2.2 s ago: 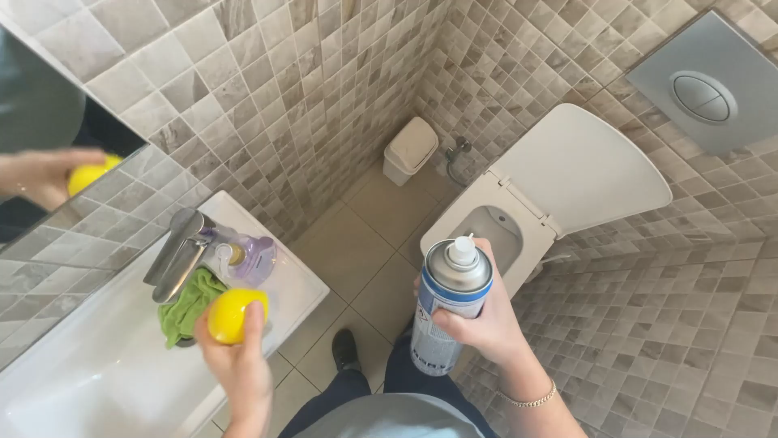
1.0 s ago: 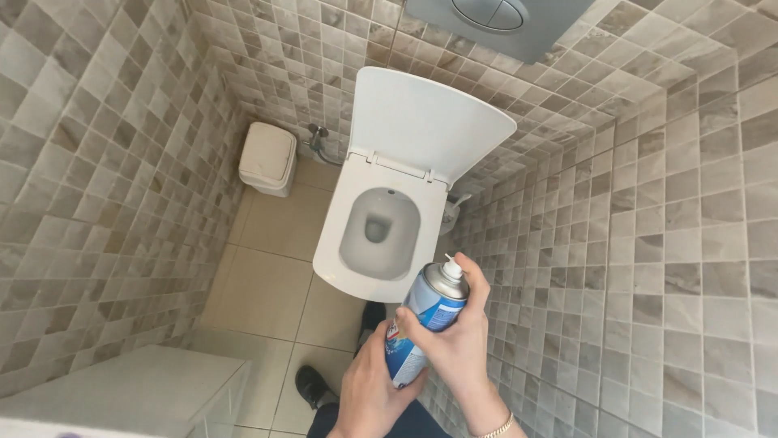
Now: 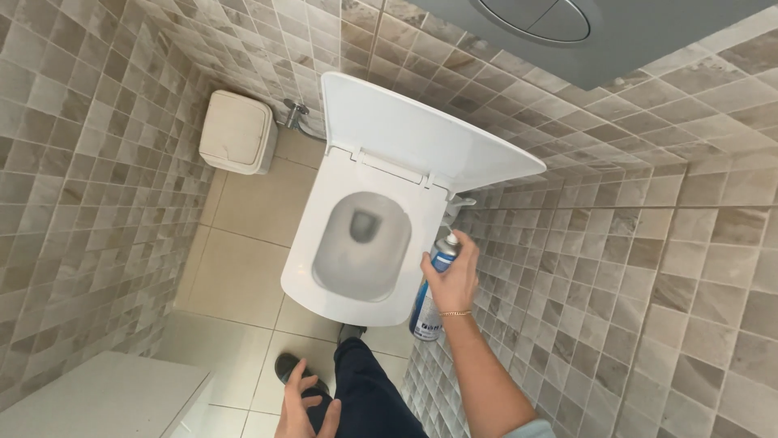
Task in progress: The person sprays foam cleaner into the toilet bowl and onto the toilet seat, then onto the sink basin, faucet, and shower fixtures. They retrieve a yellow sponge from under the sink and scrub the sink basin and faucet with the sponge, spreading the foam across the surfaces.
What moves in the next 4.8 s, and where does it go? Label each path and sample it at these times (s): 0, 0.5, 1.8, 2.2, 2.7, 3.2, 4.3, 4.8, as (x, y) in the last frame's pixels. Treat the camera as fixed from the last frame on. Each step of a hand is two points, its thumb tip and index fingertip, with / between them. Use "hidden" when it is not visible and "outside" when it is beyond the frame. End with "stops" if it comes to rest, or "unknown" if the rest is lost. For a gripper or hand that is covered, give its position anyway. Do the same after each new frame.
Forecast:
blue and white foam spray can: (434, 287) (440, 243) (329, 385) (347, 426) (317, 433) outside (408, 374) (383, 326)
left hand: (339, 397)/(301, 360) (346, 401)/(311, 364) outside/(238, 408) outside/(255, 415) outside/(271, 410) outside/(282, 411) stops
right hand: (424, 257)/(452, 234) (428, 216)/(473, 193) (317, 352)/(344, 326) (337, 389)/(362, 368) (304, 403)/(326, 380) (328, 407)/(354, 386) (408, 342)/(442, 332) (378, 294)/(413, 277)

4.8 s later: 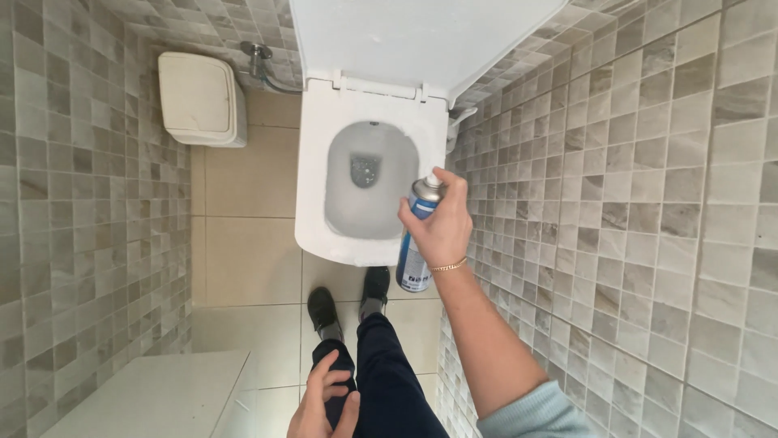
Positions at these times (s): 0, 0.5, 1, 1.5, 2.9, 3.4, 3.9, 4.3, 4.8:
blue and white foam spray can: (418, 236) (365, 293) (390, 357) (427, 348) (521, 280) (547, 192) (451, 122) (491, 89) (481, 98)
white toilet seat: (371, 176) (371, 176) (371, 176) (371, 176) (391, 149) (423, 22) outside outside outside
left hand: (357, 388)/(333, 352) (340, 398)/(315, 363) (326, 402)/(313, 369) (271, 278)/(287, 278) (265, 207)/(292, 203) outside outside outside outside
right hand: (403, 204)/(437, 175) (341, 269)/(356, 236) (366, 327)/(380, 298) (408, 319)/(430, 292) (497, 273)/(543, 242) (537, 159)/(606, 130) (423, 95)/(492, 49) (474, 50)/(561, 19) (460, 64)/(528, 29)

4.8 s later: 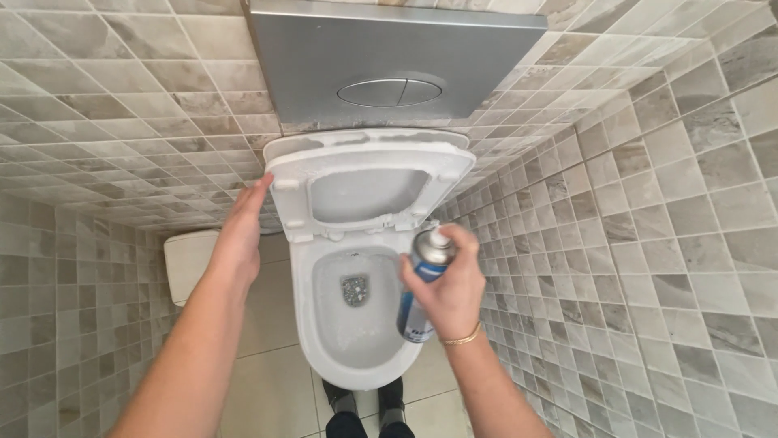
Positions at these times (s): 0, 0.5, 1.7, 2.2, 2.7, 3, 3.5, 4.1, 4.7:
blue and white foam spray can: (423, 286) (447, 319) (428, 342) (412, 356) (459, 301) (444, 333) (437, 306) (399, 254) (397, 260)
left hand: (259, 178)/(266, 177) (258, 189)/(260, 188) (263, 151)/(236, 167) (262, 152)/(235, 172) (259, 152)/(234, 174) (261, 151)/(236, 173) (258, 155)/(238, 172) (257, 158)/(242, 174) (261, 156)/(237, 169)
right hand: (402, 261)/(443, 235) (429, 289)/(461, 267) (408, 318)/(436, 292) (390, 332)/(414, 304) (441, 277)/(475, 254) (426, 305)/(453, 283) (421, 280)/(453, 258) (382, 232)/(429, 207) (379, 236)/(429, 211)

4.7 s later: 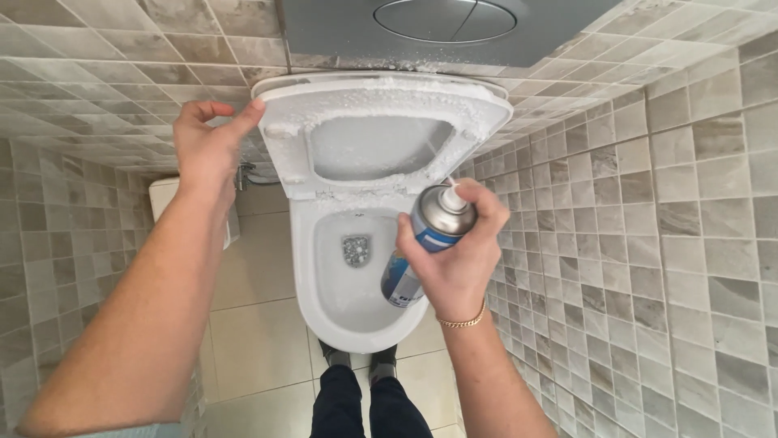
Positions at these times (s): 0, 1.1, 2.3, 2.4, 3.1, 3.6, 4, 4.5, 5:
blue and white foam spray can: (424, 247) (366, 401) (473, 394) (477, 373) (489, 350) (469, 415) outside (440, 436) (445, 431)
white toilet seat: (379, 140) (377, 152) (386, 217) (385, 218) (386, 212) (384, 218) (380, 220) (385, 223) (385, 224)
left hand: (259, 98)/(228, 112) (258, 119)/(239, 141) (270, 220)/(262, 241) (270, 222)/(263, 241) (269, 217)/(264, 236) (269, 218)/(260, 242) (269, 218)/(259, 238) (272, 223)/(259, 242) (272, 228)/(260, 247)
right hand: (403, 215)/(471, 192) (359, 398)/(361, 371) (452, 366)/(473, 341) (459, 347)/(482, 324) (468, 326)/(494, 303) (445, 391)/(459, 366) (389, 432)/(398, 408) (414, 412)/(427, 388) (419, 409)/(430, 386)

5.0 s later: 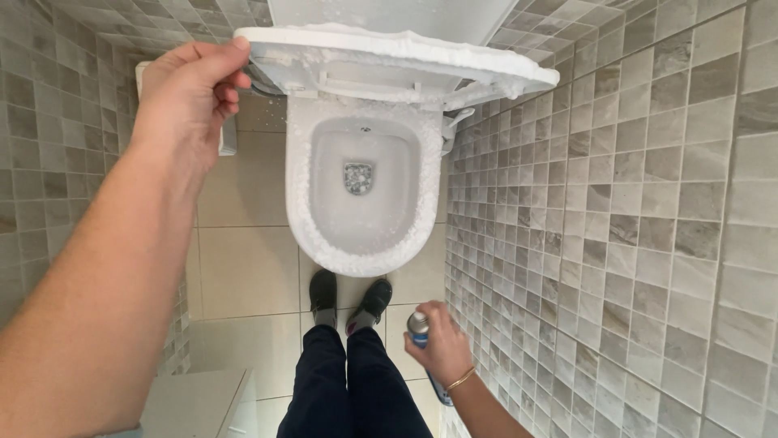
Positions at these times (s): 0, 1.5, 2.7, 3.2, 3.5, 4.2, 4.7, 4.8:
blue and white foam spray can: (432, 358) (352, 287) (426, 259) (410, 259) (400, 259) (430, 315) (391, 347) (390, 348)
left hand: (247, 43)/(229, 63) (251, 56)/(233, 77) (253, 55)/(234, 79) (253, 58)/(234, 82) (253, 59)/(238, 86) (254, 62)/(237, 85) (253, 79)/(237, 103) (255, 82)/(238, 105)
right hand: (406, 334)/(420, 311) (327, 276)/(346, 245) (411, 230)/(445, 207) (395, 232)/(429, 208) (383, 234)/(416, 211) (415, 285)/(441, 264) (367, 323)/(387, 299) (367, 324)/(387, 300)

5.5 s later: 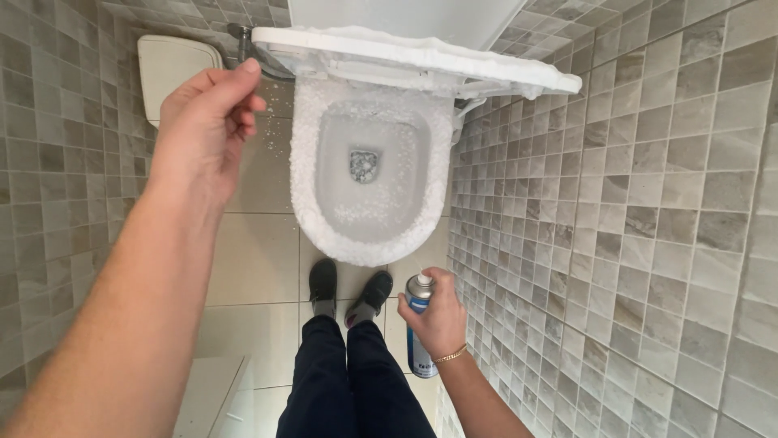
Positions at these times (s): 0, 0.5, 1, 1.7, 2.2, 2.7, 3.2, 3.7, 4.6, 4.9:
blue and white foam spray can: (421, 326) (417, 305) (434, 345) (424, 318) (469, 354) outside outside outside outside outside
left hand: (259, 67)/(240, 88) (329, 270)/(333, 285) (409, 378)/(407, 333) (422, 356)/(405, 322) (425, 393)/(409, 358) outside outside outside outside outside
right hand: (401, 297)/(427, 273) (398, 279)/(429, 253) (415, 312)/(447, 290) (403, 292)/(432, 263) (452, 323)/(485, 302) outside/(397, 423) outside (370, 437)/(404, 412) outside outside

